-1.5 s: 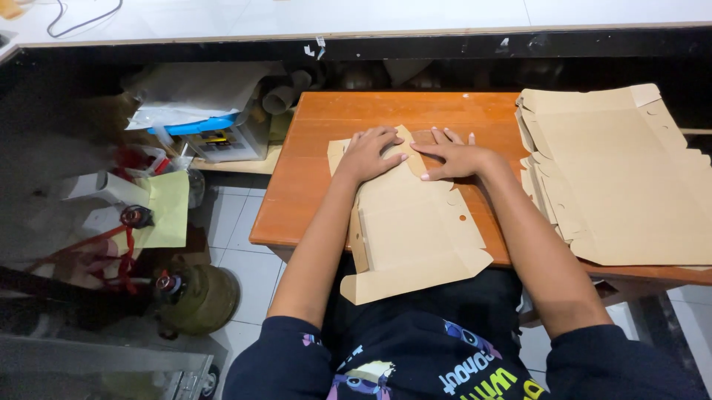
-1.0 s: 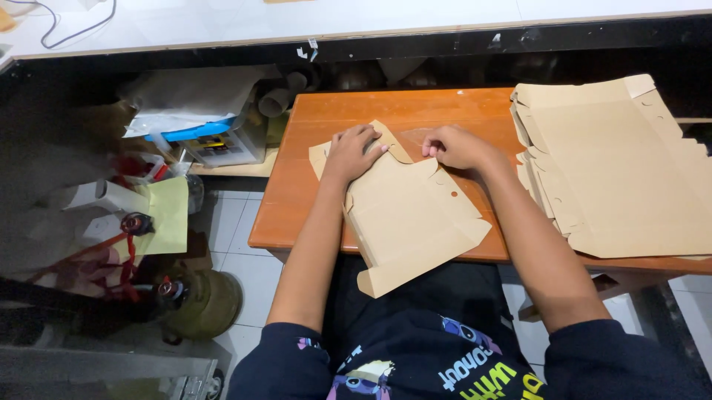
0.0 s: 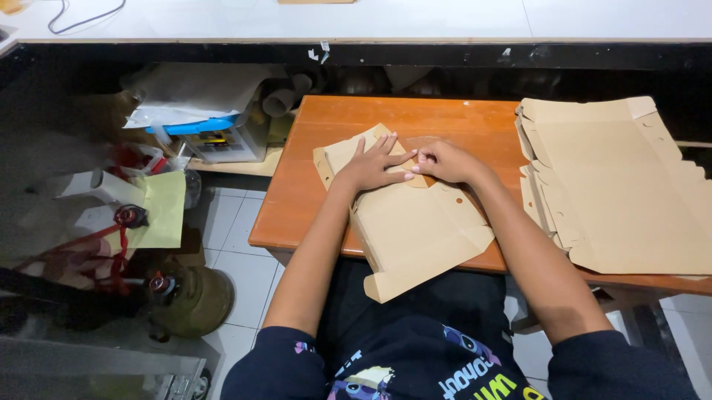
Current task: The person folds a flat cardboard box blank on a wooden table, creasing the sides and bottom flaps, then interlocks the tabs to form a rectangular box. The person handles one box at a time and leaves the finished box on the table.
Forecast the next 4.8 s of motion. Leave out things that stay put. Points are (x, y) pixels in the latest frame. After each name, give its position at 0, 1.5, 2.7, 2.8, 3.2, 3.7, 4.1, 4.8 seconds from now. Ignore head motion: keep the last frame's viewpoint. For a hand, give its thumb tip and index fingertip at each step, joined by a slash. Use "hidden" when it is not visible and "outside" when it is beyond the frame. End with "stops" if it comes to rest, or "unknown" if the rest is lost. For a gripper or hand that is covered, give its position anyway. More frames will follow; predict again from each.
brown cardboard box blank: (403, 211) (390, 205) (388, 203) (387, 204) (389, 204) (389, 203) (386, 203) (381, 204)
left hand: (417, 178)/(415, 155) (395, 164)/(395, 147) (410, 179)/(398, 146) (412, 187)/(400, 147) (407, 188)/(405, 155) (406, 187)/(405, 155) (405, 187)/(406, 155) (400, 186)/(413, 151)
right hand: (416, 172)/(427, 170) (433, 164)/(433, 163) (407, 189)/(405, 178) (406, 190)/(404, 176) (405, 164)/(409, 152) (413, 191)/(407, 158) (427, 214)/(418, 171) (446, 238)/(449, 215)

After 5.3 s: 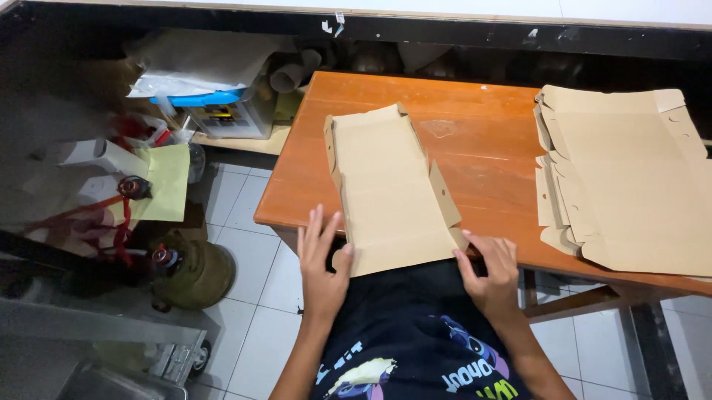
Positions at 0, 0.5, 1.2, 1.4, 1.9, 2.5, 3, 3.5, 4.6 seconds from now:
brown cardboard box blank: (389, 189) (393, 173) (388, 161) (388, 161) (388, 161) (385, 161) (381, 164) (386, 157) (392, 148)
left hand: (351, 244)/(339, 213) (386, 250)/(374, 209) (421, 263)/(424, 229) (419, 260)/(424, 229) (419, 255)/(423, 226) (414, 251)/(422, 225) (317, 187)/(314, 173) (334, 195)/(330, 169) (353, 193)/(347, 174)
right hand: (456, 251)/(465, 234) (446, 246)/(443, 237) (434, 247)/(432, 226) (428, 243)/(430, 213) (441, 256)/(440, 230) (436, 259)/(437, 233) (406, 271)/(409, 243) (351, 244)/(346, 224) (380, 203)/(377, 183)

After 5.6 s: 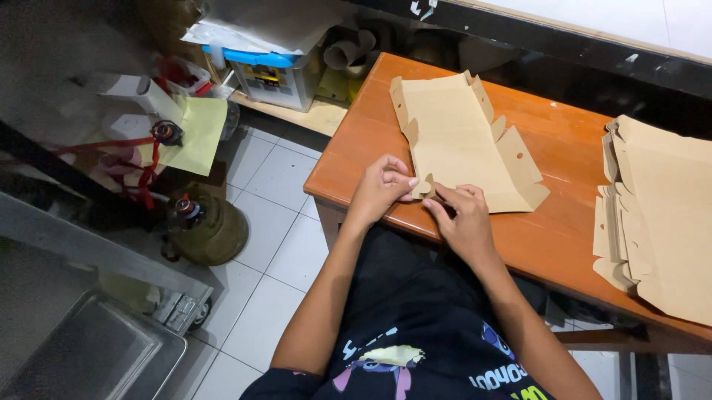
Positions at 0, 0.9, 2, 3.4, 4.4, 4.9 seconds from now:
brown cardboard box blank: (458, 144) (446, 143) (456, 149) (463, 164) (471, 172) (472, 170)
left hand: (415, 182)/(407, 169) (423, 193)/(416, 181) (411, 196)/(410, 196) (467, 218)/(459, 222) (465, 223)/(455, 236) (467, 226)/(460, 237)
right hand: (423, 202)/(429, 186) (422, 212)/(421, 184) (520, 223)/(514, 190) (471, 232)/(469, 234) (469, 244)/(470, 246) (470, 248)/(468, 247)

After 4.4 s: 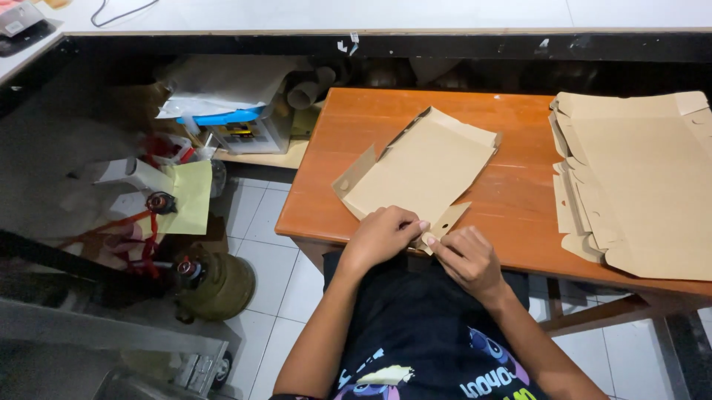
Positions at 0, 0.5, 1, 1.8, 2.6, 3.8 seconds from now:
brown cardboard box blank: (418, 178) (418, 176) (420, 177) (417, 177) (424, 179) (436, 176)
left hand: (424, 227)/(420, 240) (425, 229)/(423, 241) (425, 232)/(429, 231) (358, 216)/(344, 190) (379, 239)/(375, 231) (404, 203)/(384, 162)
right hand: (430, 246)/(434, 247) (430, 249)/(433, 249) (430, 248)/(426, 243) (418, 253)/(426, 232) (477, 232)/(477, 234) (381, 173)/(389, 179)

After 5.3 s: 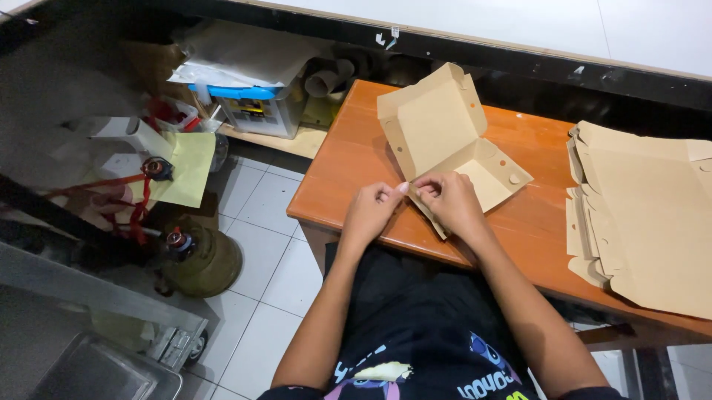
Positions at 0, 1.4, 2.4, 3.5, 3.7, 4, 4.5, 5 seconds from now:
brown cardboard box blank: (449, 153) (477, 161) (484, 185) (425, 180) (436, 181) (454, 198) (445, 190) (430, 192)
left hand: (408, 189)/(397, 201) (415, 194)/(417, 197) (420, 200)/(420, 208) (383, 171)/(378, 165) (396, 167)/(384, 151) (427, 183)/(426, 136) (483, 231)/(472, 225) (457, 235)/(460, 232)
right hand: (422, 196)/(414, 188) (433, 191)/(430, 185) (414, 196)/(438, 218) (469, 186)/(479, 160) (477, 208)/(487, 197) (498, 213)/(497, 209) (457, 255)/(475, 225) (464, 250)/(458, 237)

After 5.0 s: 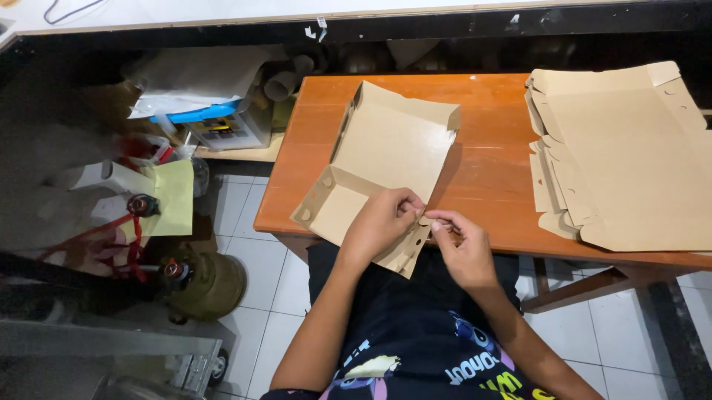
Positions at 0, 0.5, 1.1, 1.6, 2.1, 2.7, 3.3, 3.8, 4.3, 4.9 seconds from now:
brown cardboard box blank: (385, 178) (383, 180) (389, 188) (390, 189) (393, 189) (388, 184) (402, 158) (411, 122) (431, 127) (438, 127)
left hand: (417, 215)/(422, 212) (417, 219)/(424, 214) (420, 222)/(426, 219) (422, 225)/(428, 223) (419, 226)/(430, 224) (412, 225)/(431, 207) (348, 132)/(318, 100) (363, 99)/(353, 71) (361, 110)/(362, 102) (361, 111)/(366, 111)
right hand: (430, 228)/(423, 216) (432, 228)/(428, 227) (427, 241)/(424, 241) (429, 241)/(425, 242) (428, 233)/(425, 237) (419, 244)/(424, 222) (455, 157)/(460, 158) (385, 76)/(391, 58) (377, 99)/(381, 102) (376, 107)/(381, 112)

